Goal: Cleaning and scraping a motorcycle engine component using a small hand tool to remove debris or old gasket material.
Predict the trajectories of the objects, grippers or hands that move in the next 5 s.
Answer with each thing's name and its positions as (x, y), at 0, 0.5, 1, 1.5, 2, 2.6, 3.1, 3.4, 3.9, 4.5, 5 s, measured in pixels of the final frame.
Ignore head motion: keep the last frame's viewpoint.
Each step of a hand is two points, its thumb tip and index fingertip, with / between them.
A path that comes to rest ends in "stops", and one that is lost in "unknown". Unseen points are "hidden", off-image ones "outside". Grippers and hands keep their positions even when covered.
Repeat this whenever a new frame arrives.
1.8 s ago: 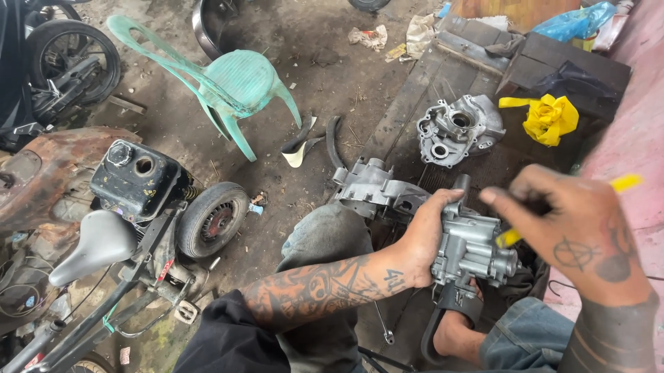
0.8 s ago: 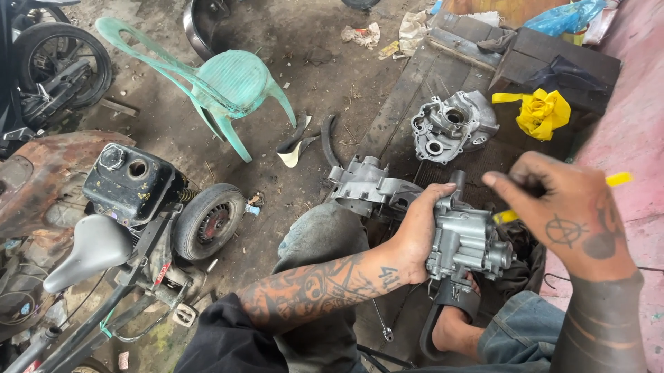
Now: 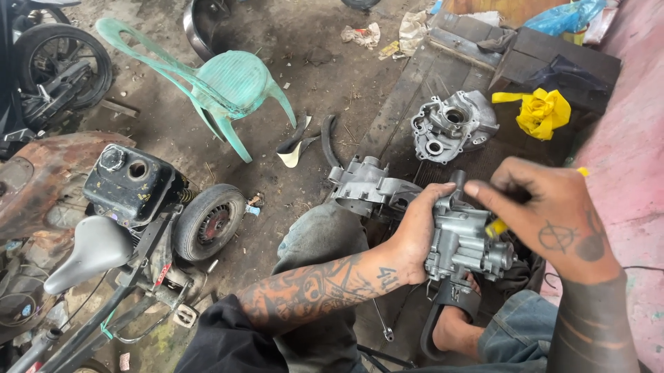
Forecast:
yellow-handled brush: (497, 227) (502, 215) (509, 208) (511, 212) (499, 223) (504, 212) (497, 224) (498, 221) (488, 238) (488, 238) (508, 211)
left hand: (447, 182)/(461, 196) (445, 180)/(455, 195) (445, 184)/(451, 194) (440, 183)/(448, 186) (442, 181)/(453, 186) (441, 181)/(452, 189) (443, 182)/(455, 190) stops
right hand: (474, 188)/(502, 205) (483, 177)/(512, 197) (487, 174)/(523, 194) (488, 173)/(528, 193) (476, 180)/(511, 199) (478, 175)/(506, 197) (473, 183)/(500, 203) (474, 182)/(502, 200) (463, 192)/(490, 210) (464, 194)/(489, 206) (484, 179)/(507, 202)

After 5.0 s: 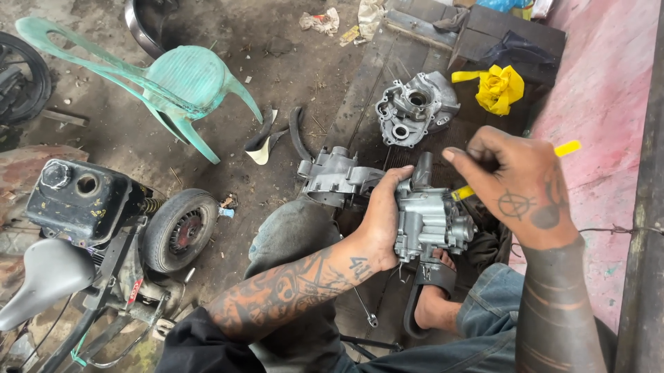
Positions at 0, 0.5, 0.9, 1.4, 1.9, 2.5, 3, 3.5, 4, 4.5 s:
silver metal engine casing with ribbed side: (426, 221) (426, 222) (428, 219) (428, 223) (427, 219) (428, 220) (428, 220) (429, 221) (425, 210) (410, 197)
yellow-handled brush: (465, 193) (450, 217) (464, 191) (459, 204) (455, 212) (457, 208) (465, 191) (452, 213) (481, 177) (466, 188)
left hand: (406, 167)/(418, 180) (409, 166)/(423, 180) (406, 167)/(417, 179) (407, 167)/(420, 179) (406, 164)/(420, 178) (406, 164)/(421, 181) (405, 164)/(418, 181) (408, 164)/(425, 181) (398, 157)/(409, 168) (378, 143)/(405, 155)
right hand: (440, 163)/(464, 184) (429, 176)/(457, 188) (439, 161)/(466, 178) (435, 164)/(469, 181) (430, 170)/(462, 185) (434, 169)/(464, 182) (438, 161)/(465, 178) (428, 172)/(453, 189) (464, 145)/(486, 159) (454, 140)/(474, 162)

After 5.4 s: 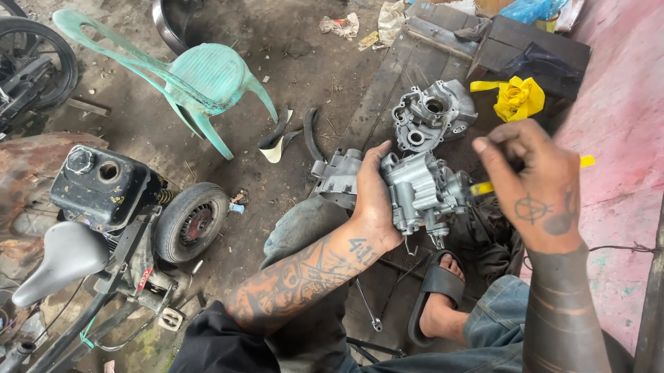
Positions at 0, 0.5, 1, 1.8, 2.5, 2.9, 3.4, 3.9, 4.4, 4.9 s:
silver metal engine casing with ribbed side: (423, 191) (425, 193) (430, 195) (431, 197) (433, 199) (435, 199) (436, 200) (434, 200) (436, 199) (446, 217)
yellow-handled brush: (482, 189) (473, 207) (490, 183) (485, 197) (487, 198) (483, 210) (499, 184) (481, 201) (503, 182) (475, 216)
left hand: (389, 142)/(414, 153) (393, 143)/(418, 155) (396, 146)/(422, 161) (399, 148)/(427, 169) (402, 150)/(431, 178) (403, 149)/(431, 174) (405, 150)/(430, 173) (403, 150)/(431, 172) (402, 151)/(429, 174) (422, 162)/(438, 181)
right hand: (477, 146)/(492, 145) (465, 154)/(478, 153) (485, 143)/(496, 141) (478, 148)/(487, 152) (477, 150)/(484, 151) (468, 160)/(475, 155) (491, 145)/(501, 148) (467, 161)/(472, 159) (495, 145)/(506, 146) (456, 168)/(460, 163)

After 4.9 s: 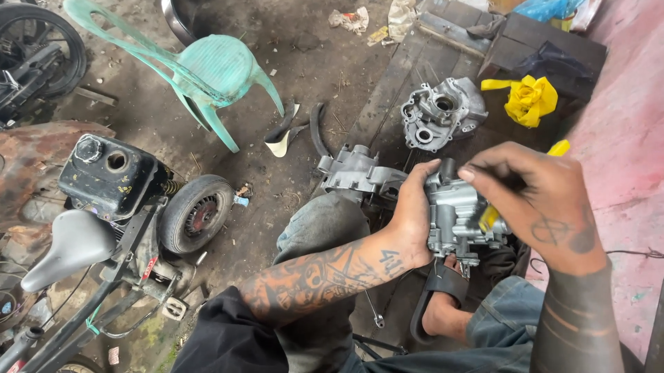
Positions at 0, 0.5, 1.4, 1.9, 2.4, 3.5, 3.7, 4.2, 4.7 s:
yellow-handled brush: (490, 217) (510, 185) (497, 202) (513, 187) (503, 211) (511, 215) (518, 188) (504, 215) (511, 189)
right hand: (472, 168)/(477, 162) (499, 151)/(507, 145) (481, 161)/(486, 155) (504, 148)/(516, 145) (481, 166)/(486, 159) (487, 169)/(487, 161) (506, 154)/(514, 150) (482, 169)/(485, 159) (496, 156)/(502, 150)

